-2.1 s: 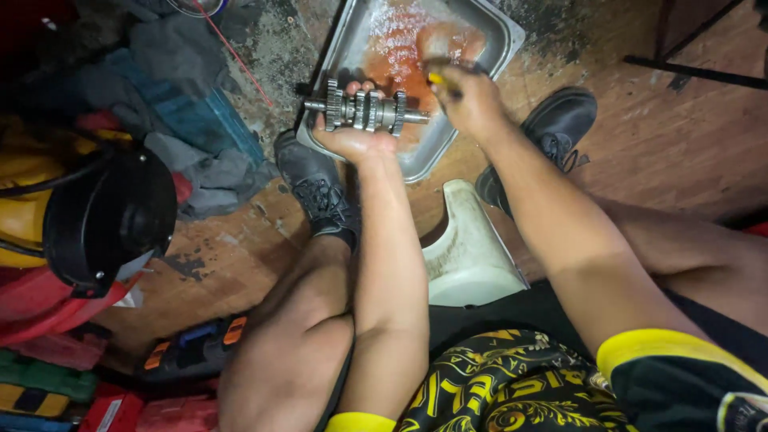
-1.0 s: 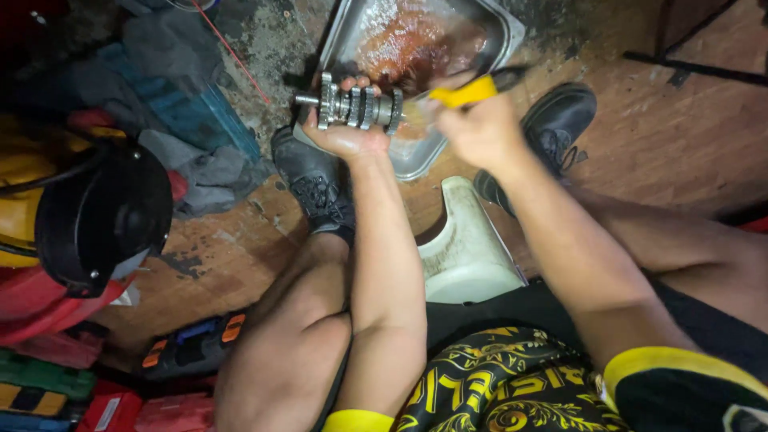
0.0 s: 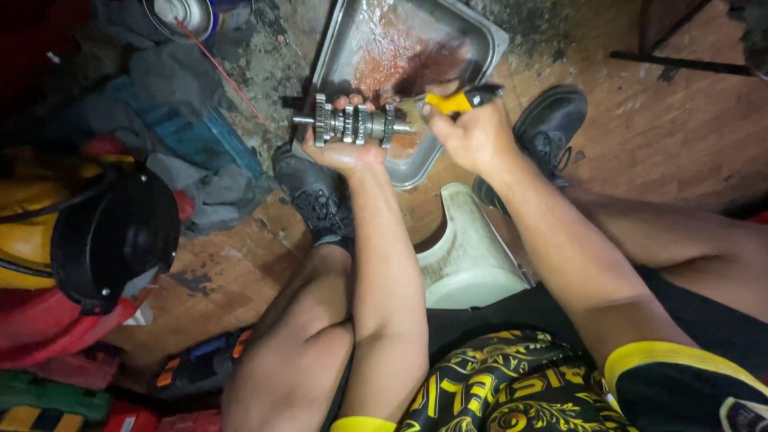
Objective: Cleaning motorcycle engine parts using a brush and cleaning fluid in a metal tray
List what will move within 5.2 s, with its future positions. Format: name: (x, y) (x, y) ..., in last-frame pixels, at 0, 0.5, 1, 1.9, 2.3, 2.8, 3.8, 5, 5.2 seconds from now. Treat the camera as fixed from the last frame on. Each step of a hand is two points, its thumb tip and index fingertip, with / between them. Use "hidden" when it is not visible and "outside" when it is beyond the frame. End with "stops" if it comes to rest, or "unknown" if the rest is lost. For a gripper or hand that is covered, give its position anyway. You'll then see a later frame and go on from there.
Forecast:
yellow-handled paintbrush: (445, 103) (437, 119) (443, 133) (457, 129) (452, 130) (452, 123) (390, 74) (451, 112) (451, 93)
small steel gear: (388, 126) (385, 126) (391, 126) (395, 131) (396, 131) (396, 137) (389, 142) (387, 116) (387, 120)
left hand: (306, 123)/(321, 97) (302, 121)/(309, 89) (300, 117)/(311, 83) (302, 120)/(316, 82) (303, 120)/(317, 81) (308, 114)/(315, 85) (315, 130)/(324, 104) stops
right hand: (426, 108)/(427, 100) (418, 119)/(410, 115) (410, 129)/(403, 141) (419, 138)/(413, 144) (416, 126)/(416, 147) (413, 127)/(414, 147) (409, 86)/(406, 59) (422, 112)/(440, 105) (428, 97)/(444, 91)

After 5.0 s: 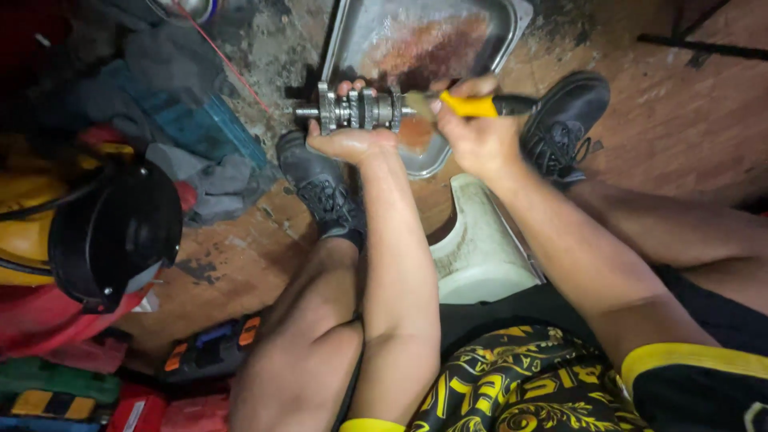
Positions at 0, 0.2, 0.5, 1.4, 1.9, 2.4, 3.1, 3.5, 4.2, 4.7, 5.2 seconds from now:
steel transmission gear shaft: (359, 110) (360, 114) (362, 113) (359, 113) (359, 112) (359, 113) (396, 114) (400, 113) (395, 114) (407, 114) (404, 119)
yellow-handled paintbrush: (466, 106) (466, 85) (465, 72) (459, 107) (457, 112) (455, 96) (424, 75) (416, 49) (443, 41) (421, 13) (434, 31)
small steel gear: (396, 109) (396, 113) (398, 114) (393, 113) (394, 111) (395, 111) (415, 131) (411, 138) (409, 140) (413, 142) (418, 143)
left hand: (313, 123)/(332, 92) (315, 126)/(332, 97) (315, 113)/(329, 97) (314, 119)/(331, 92) (315, 117)/(328, 94) (311, 112)/(326, 92) (360, 87)/(385, 73) (379, 86)/(394, 82) (373, 89)/(396, 92) (376, 86)/(388, 71) (381, 97)/(393, 82)
right hand: (434, 105)/(454, 98) (441, 89)/(458, 83) (435, 70)/(444, 71) (437, 93)/(446, 97) (421, 109)/(422, 95) (415, 101)/(423, 93) (390, 93)/(383, 78) (393, 80)/(385, 67) (421, 56)/(430, 52) (400, 36)/(407, 29) (400, 47)/(407, 41)

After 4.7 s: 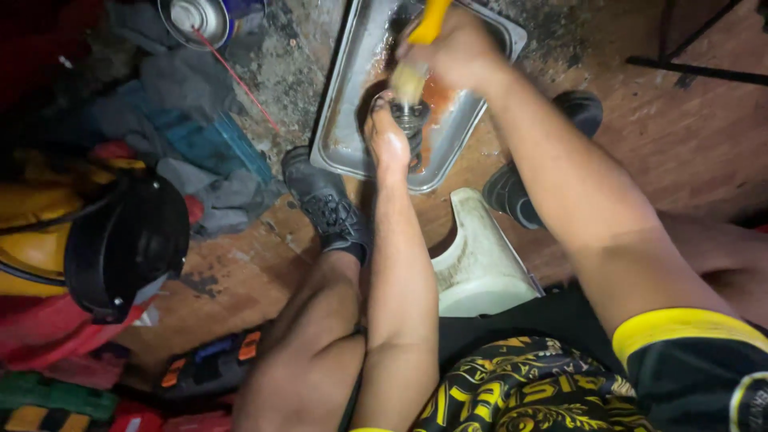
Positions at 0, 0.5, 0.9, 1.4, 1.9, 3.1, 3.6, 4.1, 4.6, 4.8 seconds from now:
steel transmission gear shaft: (410, 126) (407, 131) (396, 124) (389, 136) (379, 112) (394, 140) (366, 130) (367, 132) (359, 138) (360, 141)
yellow-handled paintbrush: (426, 31) (443, 47) (420, 37) (411, 85) (416, 129) (432, 81) (422, 158) (426, 155) (442, 65) (442, 65)
left hand: (380, 99)/(392, 85) (385, 110)/(397, 96) (370, 110)/(385, 100) (348, 109)/(380, 96) (353, 107)/(391, 93) (362, 116)/(396, 119) (329, 125)/(360, 117) (327, 130)/(362, 116) (314, 139)/(351, 119) (309, 142)/(344, 118)
right hand: (406, 52)/(412, 46) (406, 62)/(412, 57) (398, 55)/(407, 51) (381, 100)/(382, 82) (399, 130)/(397, 114) (423, 88)/(416, 81) (404, 154)/(411, 145) (412, 153)/(421, 142) (452, 126)/(450, 123) (418, 168)/(424, 148)

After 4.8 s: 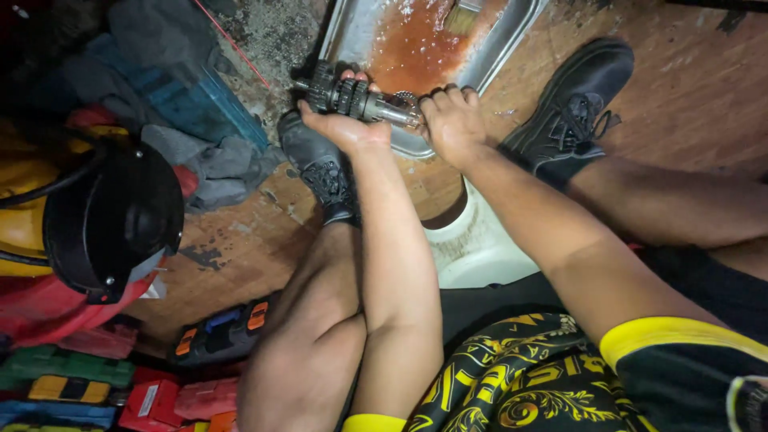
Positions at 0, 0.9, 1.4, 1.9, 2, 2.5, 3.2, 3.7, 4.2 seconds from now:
steel transmission gear shaft: (355, 100) (349, 95) (356, 81) (356, 81) (357, 76) (380, 66) (368, 64) (342, 69) (341, 72)
small steel gear: (406, 100) (414, 101) (420, 102) (419, 91) (416, 97) (383, 129) (355, 140) (328, 147) (371, 85)
left hand: (301, 102)/(337, 74) (303, 100)/(330, 68) (308, 86)/(332, 57) (309, 83)/(334, 56) (308, 80)/(338, 52) (327, 58)/(356, 32) (331, 65)/(349, 34) (312, 70)/(319, 46) (305, 78)/(312, 38)
right hand: (420, 129)/(427, 106) (406, 119)/(411, 81) (453, 107)/(419, 81) (420, 116)/(434, 56) (414, 122)/(432, 58) (386, 157)/(408, 79) (366, 151)/(364, 92) (347, 158)/(333, 108) (424, 87)/(433, 63)

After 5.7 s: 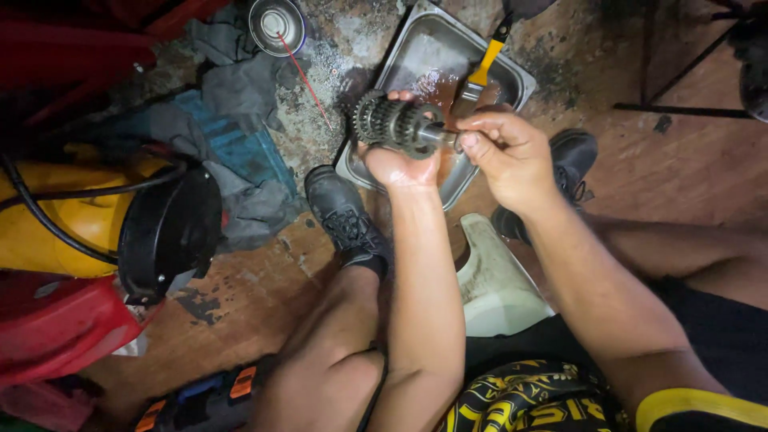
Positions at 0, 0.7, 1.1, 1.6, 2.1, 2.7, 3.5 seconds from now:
steel transmission gear shaft: (400, 125) (408, 115) (411, 114) (400, 149) (422, 161) (429, 157) (544, 85)
yellow-handled paintbrush: (481, 73) (481, 73) (481, 73) (485, 76) (467, 114) (474, 99) outside
small steel gear: (421, 131) (443, 124) (442, 124) (423, 167) (437, 182) (441, 183) (543, 127)
left hand: (360, 124)/(385, 95) (363, 115)/(396, 88) (363, 113)/(401, 87) (363, 145)/(404, 123) (387, 140)/(415, 136) (399, 129)/(434, 135) (524, 31)/(561, 49)
right hand: (467, 136)/(465, 121) (443, 146)/(460, 117) (448, 140)/(457, 119) (464, 90)/(488, 88) (434, 122)/(444, 132) (457, 106)/(468, 112) (603, 0)/(621, 23)

